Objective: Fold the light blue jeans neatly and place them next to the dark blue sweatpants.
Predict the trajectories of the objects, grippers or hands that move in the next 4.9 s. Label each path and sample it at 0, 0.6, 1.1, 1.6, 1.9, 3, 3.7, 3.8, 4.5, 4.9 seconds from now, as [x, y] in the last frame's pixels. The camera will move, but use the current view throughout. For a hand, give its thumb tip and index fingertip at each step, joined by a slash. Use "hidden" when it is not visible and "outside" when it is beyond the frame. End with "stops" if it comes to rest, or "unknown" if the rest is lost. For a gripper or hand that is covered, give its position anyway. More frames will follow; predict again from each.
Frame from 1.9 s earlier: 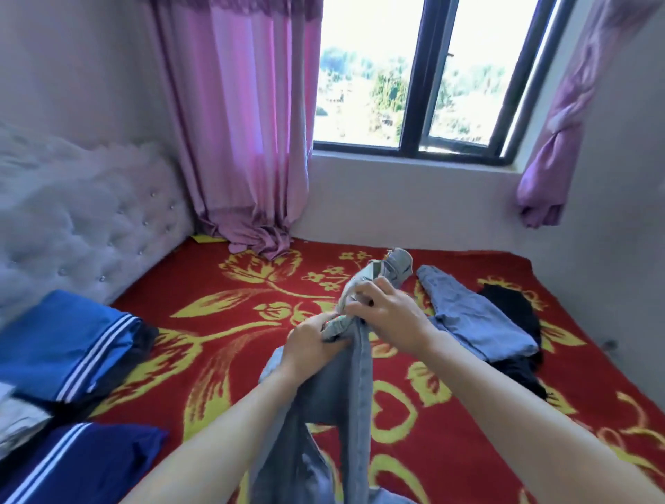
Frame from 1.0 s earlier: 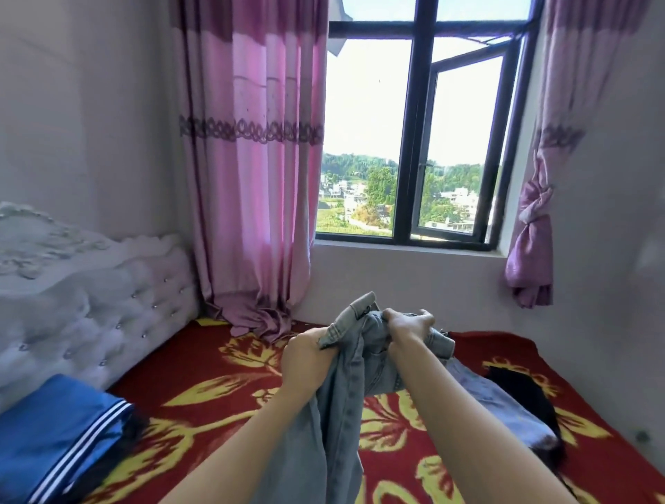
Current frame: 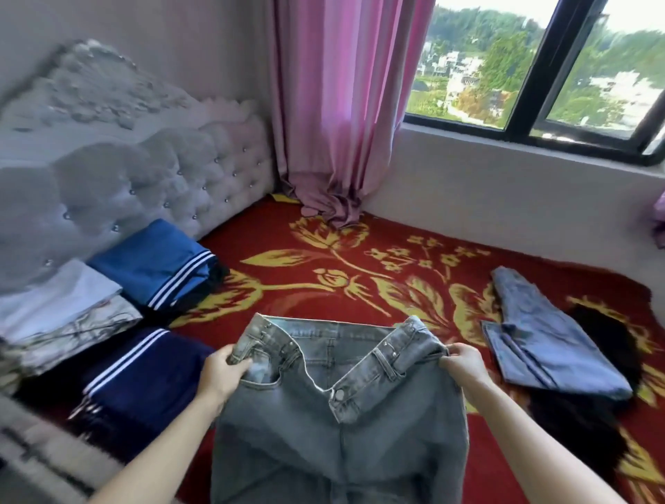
light blue jeans: [341, 436] [310, 355] [298, 349] [309, 370] [313, 367] [342, 347] [325, 350] [328, 348] [334, 360] [329, 365]
left hand: [250, 364]/[251, 358] [227, 271]/[227, 271] [252, 361]/[237, 345] [255, 459]/[245, 439] [273, 474]/[258, 455] outside/[294, 502] outside outside outside outside
right hand: [434, 363]/[432, 358] [385, 256]/[387, 251] [332, 386]/[349, 374] [362, 501]/[379, 492] [382, 498]/[385, 490] [523, 487]/[537, 492] outside outside outside outside

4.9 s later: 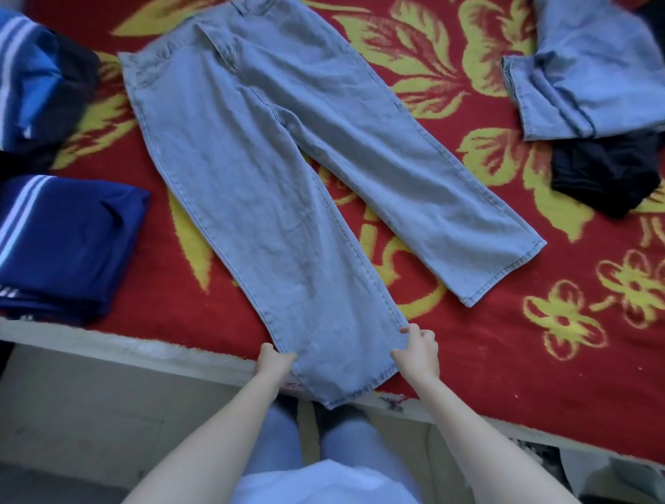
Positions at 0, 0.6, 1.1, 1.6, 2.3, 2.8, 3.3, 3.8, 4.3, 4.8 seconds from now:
light blue jeans: [291, 171] [296, 178] [281, 195] [276, 203] [280, 228] [275, 224] [253, 208] [248, 173] [251, 164] [247, 185]
left hand: [295, 357]/[282, 349] [270, 305]/[245, 286] [269, 258]/[288, 271] [309, 339]/[311, 327] [319, 376]/[316, 358] [306, 353]/[294, 356] [215, 235]/[215, 236] [187, 106]/[184, 103] [226, 67]/[221, 76] [143, 136]/[139, 126]
right hand: [398, 350]/[403, 329] [474, 267]/[499, 281] [382, 372]/[368, 367] [405, 350]/[391, 340] [412, 357]/[412, 369] [382, 357]/[378, 360] [291, 240]/[289, 228] [252, 210]/[260, 185] [258, 203]/[259, 187] [216, 239]/[214, 241]

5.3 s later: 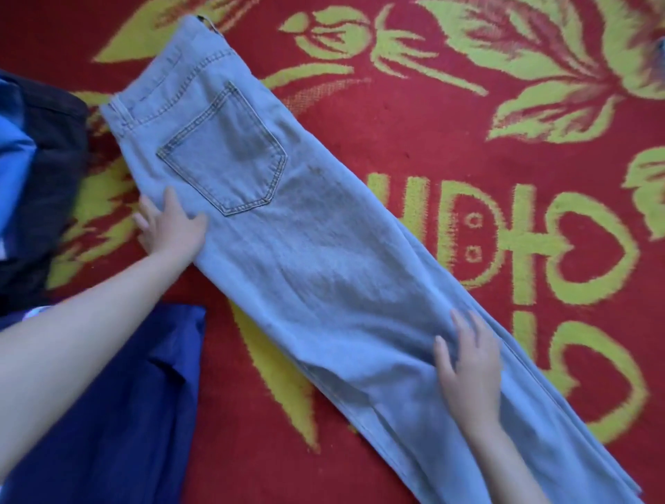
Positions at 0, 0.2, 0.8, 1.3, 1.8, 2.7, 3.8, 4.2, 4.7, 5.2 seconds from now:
light blue jeans: [343, 275] [346, 282] [368, 308] [401, 345] [395, 337] outside hidden outside [373, 426] [382, 334]
left hand: [199, 217]/[170, 194] [279, 297]/[270, 255] [378, 397]/[326, 361] [359, 421]/[305, 401] outside/[423, 497] outside unknown
right hand: [439, 332]/[450, 310] [519, 383]/[534, 368] [568, 446]/[570, 417] [639, 485]/[630, 485] outside/[628, 503] unknown

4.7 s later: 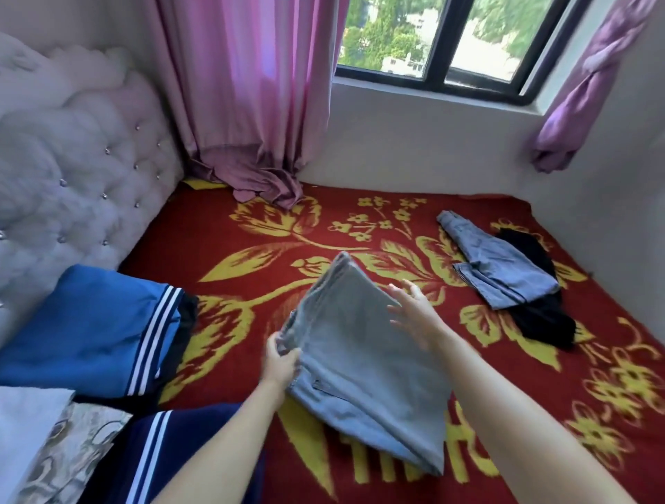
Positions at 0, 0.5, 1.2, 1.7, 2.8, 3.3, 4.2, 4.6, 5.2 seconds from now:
light blue jeans: [364, 364] [365, 375] [409, 371] [413, 369] [447, 415] [413, 419] [343, 377] [191, 489] outside
left hand: [303, 350]/[290, 336] [274, 432]/[254, 414] [320, 476]/[295, 463] [347, 484]/[322, 471] [383, 448]/[375, 453] outside/[393, 467] [287, 367]/[302, 364] outside [281, 360]/[275, 333]
right hand: [384, 286]/[394, 278] [433, 450]/[438, 452] [460, 445]/[462, 448] [446, 439]/[455, 437] [417, 472]/[408, 456] outside/[427, 495] [360, 427]/[353, 392] outside [350, 380]/[352, 349]

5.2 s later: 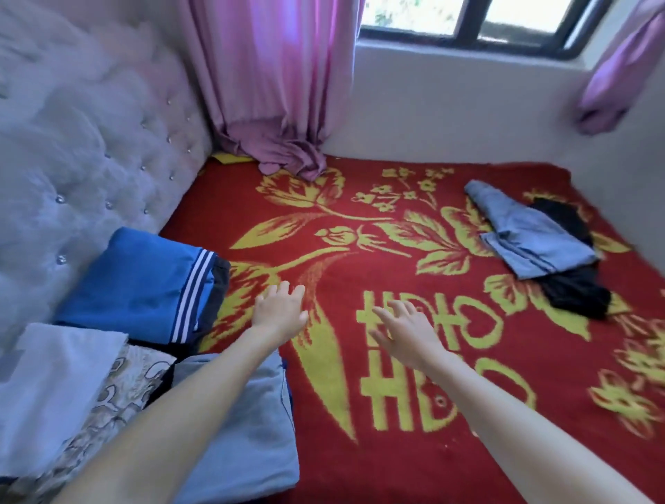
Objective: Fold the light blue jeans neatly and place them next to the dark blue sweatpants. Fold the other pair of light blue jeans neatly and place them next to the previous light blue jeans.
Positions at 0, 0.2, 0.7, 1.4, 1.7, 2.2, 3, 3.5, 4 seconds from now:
left hand: [305, 306]/[299, 284] [346, 275]/[341, 243] [599, 330]/[582, 277] outside outside/[664, 272] [636, 281]/[619, 257] [588, 303]/[567, 290] [508, 297]/[491, 291] [493, 321]/[478, 316]
right hand: [369, 325]/[371, 299] [431, 296]/[433, 264] outside outside outside outside [627, 318]/[615, 302] [545, 270]/[544, 263] [548, 268]/[544, 269]

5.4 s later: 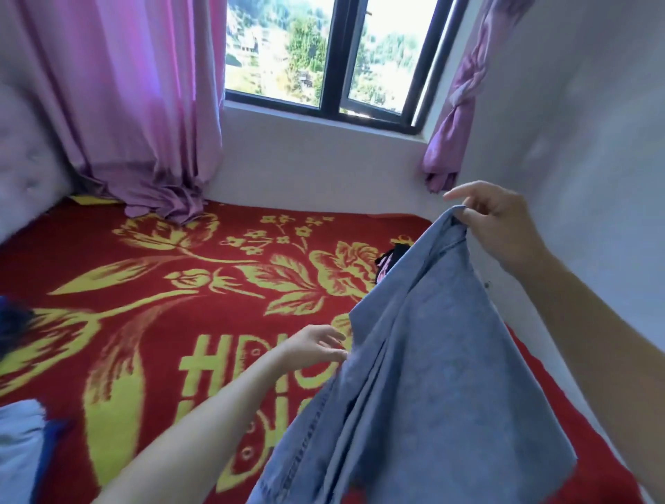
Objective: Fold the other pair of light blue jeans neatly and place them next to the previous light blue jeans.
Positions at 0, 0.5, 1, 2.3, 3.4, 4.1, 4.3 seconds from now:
light blue jeans with green label: [426, 385] [369, 341] [323, 333] [240, 408] [259, 386] [242, 356] [254, 335]
left hand: [351, 357]/[348, 341] [360, 422]/[348, 391] [281, 322]/[282, 333] [139, 474]/[121, 471] [143, 428]/[135, 421] [166, 279]/[151, 265] [204, 313]/[158, 254]
right hand: [456, 211]/[440, 200] [410, 232]/[401, 218] [353, 179]/[345, 169] [250, 484]/[242, 455] [272, 460]/[272, 437] [203, 266]/[205, 271] [208, 197]/[211, 204]

